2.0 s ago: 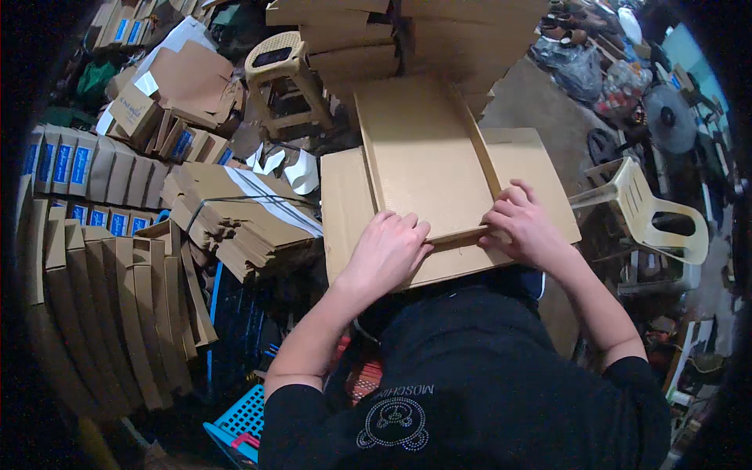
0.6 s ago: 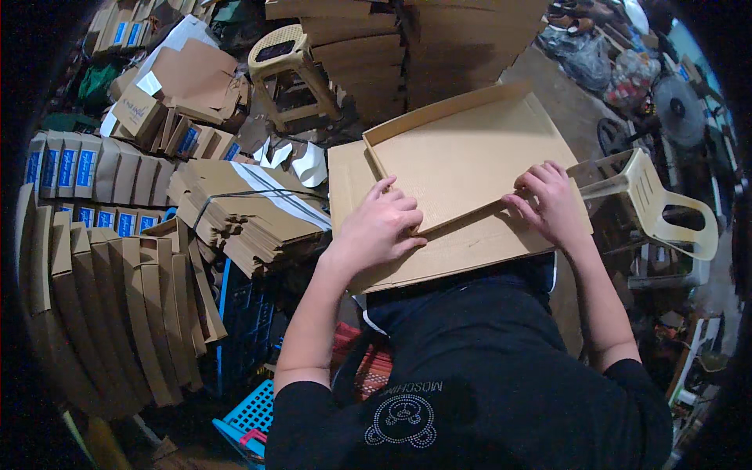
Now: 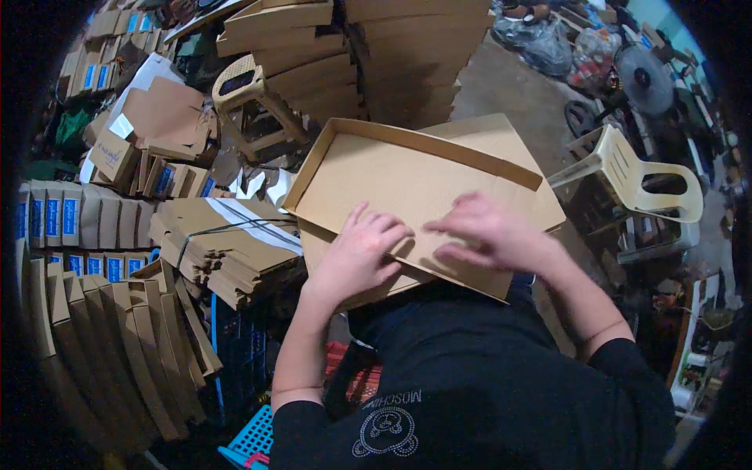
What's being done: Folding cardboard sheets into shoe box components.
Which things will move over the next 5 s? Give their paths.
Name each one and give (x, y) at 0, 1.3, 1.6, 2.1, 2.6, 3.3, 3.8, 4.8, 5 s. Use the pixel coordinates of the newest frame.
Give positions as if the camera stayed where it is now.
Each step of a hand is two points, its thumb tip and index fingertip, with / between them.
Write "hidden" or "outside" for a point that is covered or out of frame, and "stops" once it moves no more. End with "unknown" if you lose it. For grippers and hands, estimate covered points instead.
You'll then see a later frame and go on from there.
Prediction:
brown cardboard shoe box lid: (414, 197) (410, 194) (403, 190) (402, 206) (412, 187) (424, 178) (418, 182) (414, 172) (412, 173)
left hand: (402, 259)/(407, 235) (373, 284)/(372, 260) (386, 291)/(389, 271) (342, 296)/(339, 265) (373, 285)/(381, 275) (394, 284)/(399, 278) (412, 262)/(406, 255) (403, 254)/(400, 242) (404, 253)/(399, 242)
right hand: (449, 244)/(437, 219) (519, 217)/(490, 206) (517, 221)/(492, 213) (518, 249)/(500, 233) (518, 232)/(499, 225) (527, 219)/(508, 213) (514, 227)/(496, 219) (510, 239)/(503, 232) (512, 242)/(505, 231)

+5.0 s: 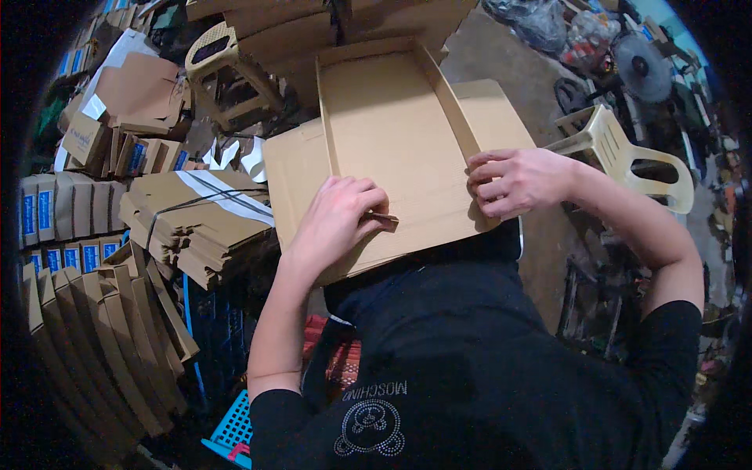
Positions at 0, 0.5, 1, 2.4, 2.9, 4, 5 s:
brown cardboard shoe box lid: (391, 136) (389, 135) (396, 138) (388, 130) (387, 124) (383, 113) (380, 114)
left hand: (382, 224)/(377, 211) (383, 224)/(378, 212) (385, 226)/(379, 213) (375, 208)/(380, 199) (395, 246)/(390, 193) (377, 204)/(385, 186) (381, 190)/(378, 168)
right hand: (499, 214)/(492, 202) (488, 227)/(479, 218) (506, 224)/(493, 222) (468, 180)/(457, 166) (468, 228)/(444, 176) (456, 186)/(440, 174) (445, 183)/(430, 163)

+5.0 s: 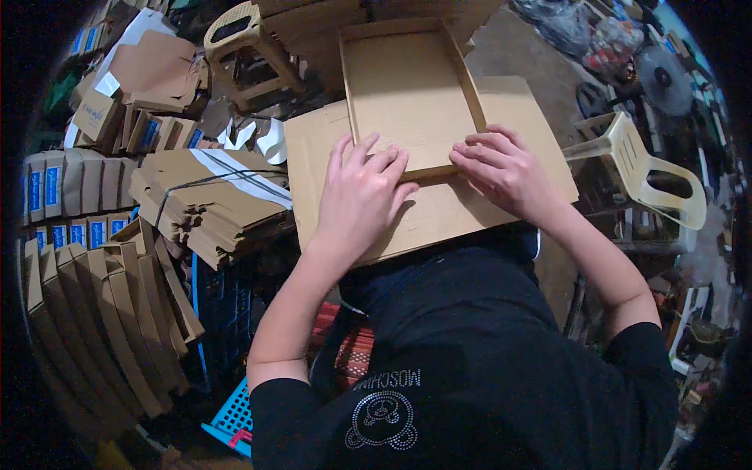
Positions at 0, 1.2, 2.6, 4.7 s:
left hand: (405, 178)/(404, 155) (391, 178)/(391, 176) (377, 188)/(377, 161) (364, 198)/(363, 183)
right hand: (469, 176)/(456, 155) (465, 168)/(462, 161) (489, 167)/(476, 115) (501, 162)/(492, 151)

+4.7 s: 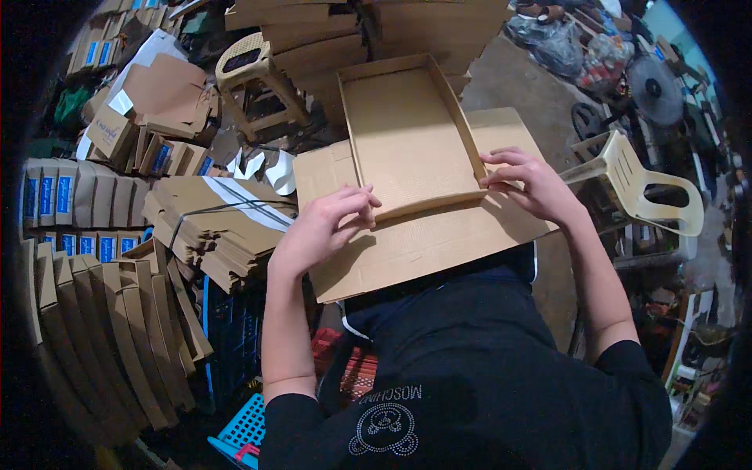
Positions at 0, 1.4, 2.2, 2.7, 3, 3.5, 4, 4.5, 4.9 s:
brown cardboard shoe box lid: (408, 136) (402, 134) (405, 141) (409, 148) (412, 147) (411, 150) (413, 149) (406, 152) (412, 154)
left hand: (369, 229)/(368, 215) (395, 219)/(393, 205) (402, 221)/(398, 213) (432, 236)/(419, 227) (445, 235)/(428, 224) (443, 238)/(425, 229) (439, 242)/(419, 234) (429, 245)/(409, 238) (435, 247)/(414, 240)
right hand: (496, 192)/(487, 181) (446, 205)/(449, 193) (460, 216)/(463, 202) (450, 234)/(455, 217) (448, 231)/(459, 215) (463, 227)/(471, 216) (469, 227)/(474, 216) (461, 232)/(476, 220) (455, 237)/(472, 223)

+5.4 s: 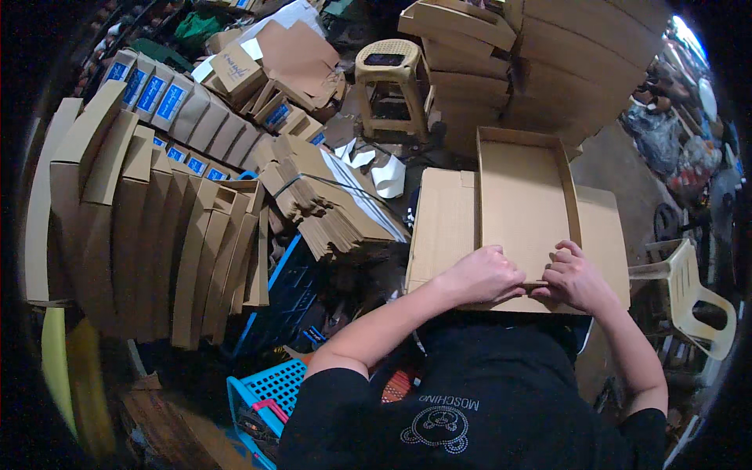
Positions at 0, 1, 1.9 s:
brown cardboard shoe box lid: (524, 202) (521, 203) (626, 273)
left hand: (521, 293)/(503, 281) (512, 298)/(499, 285) (483, 277)/(493, 239)
right hand: (536, 293)/(551, 282) (531, 294)/(544, 282) (636, 278)/(633, 287)

